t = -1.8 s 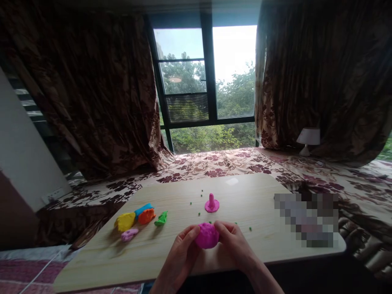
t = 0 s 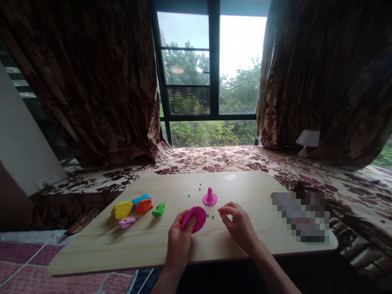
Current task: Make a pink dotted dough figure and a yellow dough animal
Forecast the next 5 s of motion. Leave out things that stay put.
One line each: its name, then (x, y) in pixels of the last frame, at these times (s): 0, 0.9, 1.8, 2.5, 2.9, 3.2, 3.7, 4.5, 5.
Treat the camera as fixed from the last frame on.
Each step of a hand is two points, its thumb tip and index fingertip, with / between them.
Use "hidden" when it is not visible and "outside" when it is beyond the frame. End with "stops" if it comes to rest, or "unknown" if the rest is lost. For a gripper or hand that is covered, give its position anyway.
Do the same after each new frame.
pink dough dome: (194, 219) (201, 222) (185, 233) (191, 236) (196, 240) (195, 240) (199, 238) (202, 252) (202, 250)
small green dough ball: (213, 217) (213, 217) (213, 217) (199, 225) (202, 228) (202, 229) (202, 230) (213, 249) (214, 248)
small green dough ball: (247, 224) (247, 224) (247, 224) (247, 224) (247, 224) (247, 224) (247, 224) (203, 235) (202, 239)
left hand: (195, 216)/(192, 207) (194, 226)/(203, 223) (183, 231)/(185, 223) (187, 236)/(187, 223) (190, 235)/(193, 223) (190, 237)/(193, 225) (195, 237)/(195, 229) (199, 242)/(207, 235) (199, 241)/(205, 232)
right hand: (222, 212)/(218, 212) (213, 228)/(205, 221) (210, 215)/(208, 217) (203, 233)/(188, 228) (212, 230)/(189, 224) (208, 236)/(189, 236) (255, 217)/(250, 217) (207, 239)/(203, 245) (225, 243)/(197, 249)

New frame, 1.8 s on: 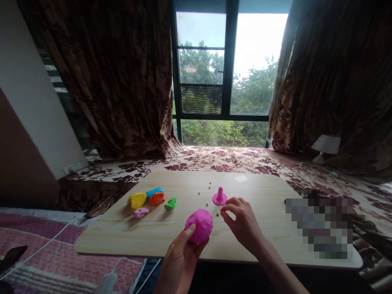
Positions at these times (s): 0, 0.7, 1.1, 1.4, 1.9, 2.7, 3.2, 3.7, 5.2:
pink dough dome: (199, 226) (206, 230) (211, 234) (210, 234) (212, 233) (219, 247) (218, 245) (216, 239) (218, 240)
small green dough ball: (217, 215) (210, 220) (212, 224) (212, 225) (212, 226) (224, 245) (224, 245) (219, 231) (222, 239)
small green dough ball: (258, 225) (258, 225) (258, 225) (258, 225) (258, 225) (220, 231) (218, 234) (213, 225) (214, 235)
small green dough ball: (244, 218) (244, 218) (244, 218) (244, 218) (244, 218) (244, 218) (244, 218) (244, 218) (223, 227)
left hand: (197, 224)/(199, 217) (202, 229)/(202, 216) (205, 229)/(207, 217) (205, 231)/(207, 220) (209, 231)/(208, 224) (216, 236)/(223, 231) (216, 235)/(220, 227) (215, 234)/(215, 224) (214, 238)/(216, 225)
right hand: (223, 211)/(220, 213) (220, 229)/(206, 222) (229, 226)/(208, 218) (225, 232)/(206, 230) (269, 219)/(263, 219) (226, 235)/(222, 240) (242, 240)/(216, 243) (248, 213)/(230, 203) (232, 231)/(218, 231)

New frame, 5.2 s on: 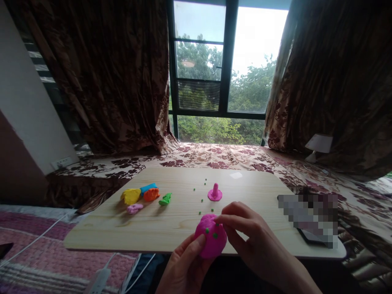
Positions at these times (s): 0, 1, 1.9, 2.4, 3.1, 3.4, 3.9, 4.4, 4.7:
pink dough dome: (211, 236) (200, 230) (198, 229) (199, 229) (200, 228) (200, 228) (198, 230) (179, 224) (166, 226)
small green dough ball: (216, 235) (201, 226) (198, 227) (199, 226) (198, 225) (198, 225) (197, 226) (176, 217) (164, 218)
small green dough ball: (207, 231) (194, 223) (190, 226) (190, 225) (190, 225) (190, 225) (189, 226) (169, 219) (157, 221)
small green dough ball: (216, 224) (203, 217) (198, 217) (200, 216) (198, 215) (198, 215) (197, 217) (177, 211) (164, 213)
small green dough ball: (213, 210) (213, 210) (210, 217) (208, 219) (207, 219) (207, 219) (195, 216) (184, 213) (171, 213)
left hand: (207, 234)/(209, 222) (196, 229)/(198, 217) (193, 231)/(193, 213) (195, 232)/(193, 214) (195, 231)/(193, 213) (195, 233)/(194, 217) (193, 234)/(191, 217) (176, 228)/(175, 217) (160, 229)/(160, 218)
right hand: (225, 228)/(211, 227) (236, 201)/(224, 193) (216, 215)/(212, 217) (215, 224)/(204, 220) (226, 231)/(210, 212) (219, 232)/(205, 216) (220, 238)/(199, 222) (219, 201)/(209, 195) (200, 210)/(198, 211)

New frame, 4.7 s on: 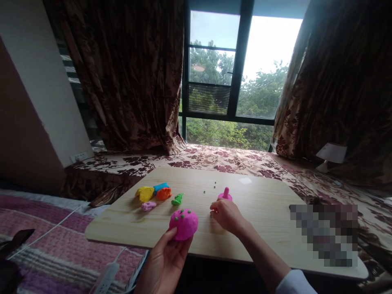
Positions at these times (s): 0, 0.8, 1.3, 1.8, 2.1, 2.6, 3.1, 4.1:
pink dough dome: (184, 225) (206, 226) (208, 229) (204, 230) (187, 224) (189, 228) (201, 228) (188, 230)
small green dough ball: (183, 217) (209, 220) (206, 221) (204, 221) (187, 215) (190, 218) (205, 219) (188, 219)
small green dough ball: (176, 219) (204, 219) (205, 219) (198, 222) (181, 216) (184, 218) (198, 218) (183, 217)
small green dough ball: (182, 212) (208, 212) (208, 214) (203, 216) (187, 210) (191, 213) (204, 213) (192, 214)
small green dough ball: (189, 212) (213, 216) (213, 217) (211, 216) (194, 212) (197, 216) (211, 217) (196, 220)
small green dough ball: (211, 215) (208, 227) hidden hidden hidden hidden (199, 227) (182, 224)
small green dough ball: (213, 203) (213, 203) (213, 203) (213, 203) (213, 203) (213, 206) (207, 229) hidden
left hand: (179, 227)/(178, 216) (207, 232)/(206, 221) (206, 233)/(206, 222) (202, 231)/(200, 218) (184, 227)/(181, 215) (188, 228)/(186, 215) (200, 231)/(200, 219) (188, 229)/(187, 217)
right hand: (214, 212)/(212, 213) (214, 232)/(207, 231) (222, 237)/(206, 223) (235, 223)/(224, 214) (219, 208)/(214, 209) (215, 207)/(214, 211) (213, 233)/(206, 230) (225, 206)/(217, 200)

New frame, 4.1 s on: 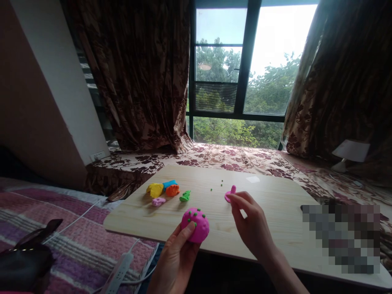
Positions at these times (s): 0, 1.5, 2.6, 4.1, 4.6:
pink dough dome: (195, 225) (210, 228) (211, 231) (203, 221) (213, 237)
small green dough ball: (195, 215) (213, 218) (214, 218) (205, 221) (214, 231)
small green dough ball: (190, 213) (208, 213) (208, 215) (199, 216) (208, 224)
small green dough ball: (198, 210) (218, 214) (217, 215) (208, 213) (218, 223)
small green dough ball: (203, 216) (221, 222) (222, 222) (213, 220) (224, 234)
small green dough ball: (189, 220) (206, 220) (206, 222) (198, 223) (205, 234)
small green dough ball: hidden (214, 226) (212, 228) (202, 221) (211, 244)
small green dough ball: (211, 189) (221, 228) hidden (211, 228) (220, 245)
small green dough ball: (221, 185) (221, 185) (221, 185) (208, 195) (212, 218)
left hand: (195, 224)/(194, 213) (213, 229)/(209, 212) (210, 230)/(209, 218) (197, 219)/(199, 214) (206, 228)/(209, 217)
right hand: (232, 204)/(224, 197) (228, 232)/(221, 227) (235, 245)/(218, 227) (210, 193)/(208, 192) (220, 218)/(213, 222)

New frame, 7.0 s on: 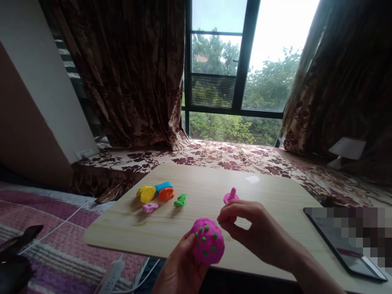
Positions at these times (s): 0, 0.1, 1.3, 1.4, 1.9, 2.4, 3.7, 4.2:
pink dough dome: (208, 241) (216, 252) (220, 255) (219, 255) (218, 252) (219, 252) (222, 253) (225, 261)
small green dough ball: (204, 239) (212, 249) (215, 247) (214, 248) (212, 245) (222, 253) (216, 248) (219, 250)
small green dough ball: (201, 229) (208, 237) (211, 236) (210, 236) (209, 234) (215, 240) (212, 237) (216, 239)
small green dough ball: (206, 229) (215, 235) (218, 234) (217, 235) (216, 231) (223, 237) (219, 235) (224, 237)
small green dough ball: (214, 237) (224, 244) (228, 243) (227, 243) (226, 242) hidden (230, 246) hidden
small green dough ball: (197, 235) (204, 243) (207, 243) (206, 243) (204, 240) (211, 248) (208, 244) (212, 246)
small green dough ball: (198, 245) (205, 255) (208, 257) (207, 258) (206, 254) (213, 262) (209, 257) (213, 259)
small green dough ball: (205, 254) (214, 265) (218, 266) (217, 266) (215, 264) (226, 270) (220, 267) (222, 269)
small green dough ball: (219, 223) (230, 243) (227, 241) (226, 241) (225, 239) (233, 243) (226, 241) (231, 245)
left hand: (199, 235)/(200, 222) (206, 245)/(207, 228) (210, 250)/(208, 230) (210, 251)/(208, 228) (208, 250)/(207, 232) (214, 255)/(207, 226) (212, 252)/(209, 233) (217, 254)/(215, 235)
right hand: (225, 224)/(220, 226) (234, 243)/(227, 247) (258, 260)/(234, 254) (258, 262)/(234, 251) (262, 275)/(237, 259) (244, 256)/(241, 260) (258, 262)/(242, 245) (254, 272)/(236, 263)

